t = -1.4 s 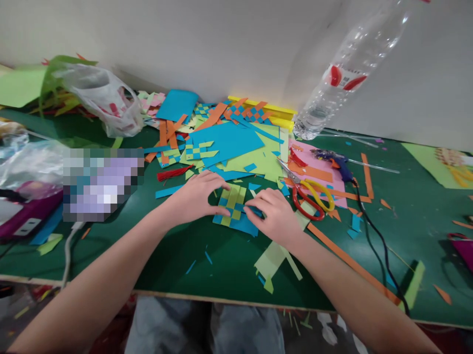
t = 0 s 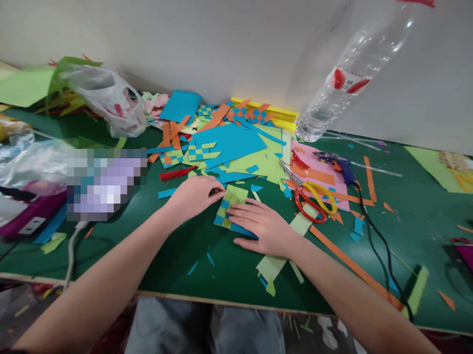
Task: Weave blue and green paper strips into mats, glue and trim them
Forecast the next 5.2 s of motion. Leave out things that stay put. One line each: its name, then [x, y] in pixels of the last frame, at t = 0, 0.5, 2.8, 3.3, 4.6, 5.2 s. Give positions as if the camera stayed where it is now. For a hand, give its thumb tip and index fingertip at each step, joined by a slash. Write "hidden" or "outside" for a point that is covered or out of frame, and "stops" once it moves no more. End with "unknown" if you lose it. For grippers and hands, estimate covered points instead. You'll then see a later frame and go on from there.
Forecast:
left hand: [224, 191]/[221, 195] [224, 192]/[223, 188] [229, 199]/[236, 187] [228, 218]/[241, 191] [226, 206]/[235, 195] [220, 225]/[230, 209]
right hand: [235, 241]/[228, 219] [235, 243]/[225, 222] [312, 353]/[309, 325] [249, 222]/[242, 221] [242, 227]/[238, 222] [233, 253]/[224, 234]

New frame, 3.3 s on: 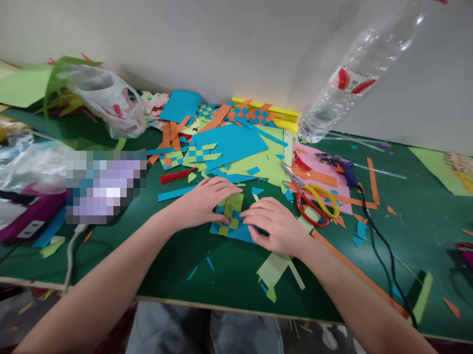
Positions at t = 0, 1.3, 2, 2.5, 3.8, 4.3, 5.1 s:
dark blue hot glue gun: [342, 165] [342, 165] [342, 165] [342, 165] [350, 140] [346, 141] [360, 140]
left hand: [229, 221]/[241, 194] [227, 210]/[235, 198] [221, 229]/[231, 212] [220, 231]/[229, 209] [218, 230]/[225, 222] stops
right hand: [249, 227]/[243, 226] [243, 231]/[239, 226] [233, 259]/[224, 239] [268, 203]/[261, 199] [353, 157]/[362, 148] [347, 160]/[357, 150] [361, 159]/[372, 148]

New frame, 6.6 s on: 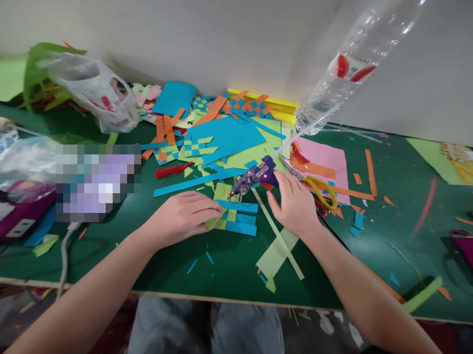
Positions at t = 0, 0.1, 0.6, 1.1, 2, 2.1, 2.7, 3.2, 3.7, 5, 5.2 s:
dark blue hot glue gun: [259, 175] [258, 176] [256, 176] [256, 177] [257, 176] [257, 176] [312, 145] [344, 157] [340, 161] stops
left hand: [214, 222]/[222, 217] [214, 222]/[222, 217] [213, 222]/[221, 216] [214, 222]/[220, 215] [215, 222]/[221, 217] [214, 222]/[220, 217] [214, 220]/[224, 212] [213, 219]/[228, 205] [216, 224]/[219, 201] [218, 229]/[218, 208] [217, 229]/[217, 210]
right hand: [270, 191]/[269, 170] [270, 191]/[268, 172] [271, 191]/[270, 174] [273, 190]/[271, 173] [274, 189]/[269, 172] [273, 190]/[270, 171] [303, 168]/[325, 148] [336, 168]/[354, 163] [260, 218]/[265, 203] [242, 236]/[244, 211] [241, 237]/[243, 218]

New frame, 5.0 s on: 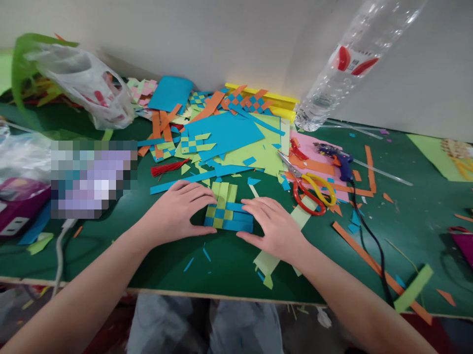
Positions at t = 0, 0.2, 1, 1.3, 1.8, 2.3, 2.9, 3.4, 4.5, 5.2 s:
left hand: [215, 227]/[215, 205] [215, 227]/[214, 207] [214, 225]/[214, 212] [214, 224]/[215, 212] [215, 225]/[216, 211] [217, 226]/[215, 212] [207, 216]/[206, 207] [209, 225]/[207, 206] [211, 222]/[209, 211] [211, 226]/[210, 211]
right hand: [239, 233]/[241, 209] [238, 234]/[240, 216] [238, 225]/[238, 210] [236, 227]/[238, 209] [238, 227]/[237, 211] [241, 227]/[241, 210] [247, 224]/[242, 211] [239, 229]/[233, 213] [245, 222]/[239, 207] [300, 188]/[310, 183]

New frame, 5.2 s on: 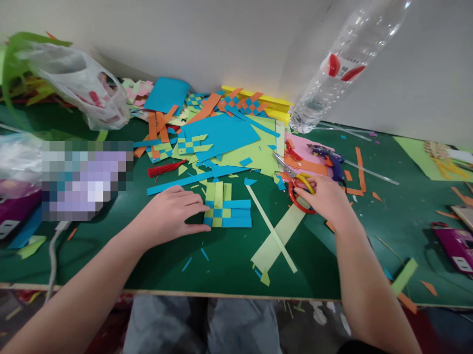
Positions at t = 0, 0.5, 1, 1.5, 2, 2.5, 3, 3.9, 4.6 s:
red and yellow handled scissors: [296, 180] [289, 170] [259, 203] [259, 197] [262, 203] [261, 199] [258, 201] [260, 193] [264, 193]
left hand: [209, 225]/[207, 211] [208, 223]/[207, 212] [209, 223]/[205, 212] [210, 223]/[205, 213] [209, 223]/[205, 212] [209, 222]/[216, 212] stops
right hand: [295, 188]/[305, 183] [295, 184]/[303, 167] [270, 211]/[265, 194] [271, 205]/[267, 189] [276, 210]/[269, 192] [273, 206]/[269, 190] [269, 209]/[264, 193] [271, 202]/[267, 186] [276, 203]/[272, 186]

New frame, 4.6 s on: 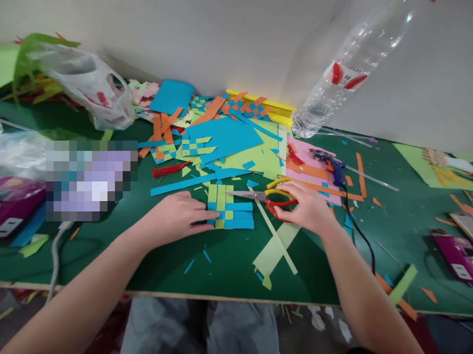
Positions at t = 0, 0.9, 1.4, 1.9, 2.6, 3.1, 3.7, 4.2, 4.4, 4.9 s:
blue and green woven paper mat: [228, 210] [228, 211] [228, 210] [228, 207] [233, 217] [224, 211] [220, 205] stops
dark blue hot glue gun: [333, 163] [333, 163] [333, 163] [333, 163] [333, 163] [333, 163] [333, 163] [330, 163] [329, 161] [346, 146]
red and yellow handled scissors: [266, 197] [269, 193] [288, 182] [291, 184] [296, 186] stops
left hand: [212, 224]/[219, 217] [213, 225]/[218, 216] [213, 229]/[213, 215] [214, 224]/[212, 214] [243, 204]/[257, 208] [237, 196]/[244, 200] [199, 204]/[206, 205] [193, 205]/[209, 206] [197, 204]/[208, 208] [198, 202]/[206, 208]
right hand: [278, 207]/[274, 190] [278, 201]/[277, 186] [291, 187]/[297, 175] [297, 185]/[297, 176] [323, 179]/[319, 177] [323, 178]/[319, 177] [327, 177]/[322, 176] [326, 168]/[340, 168] [322, 168]/[343, 169] [336, 158]/[356, 152]

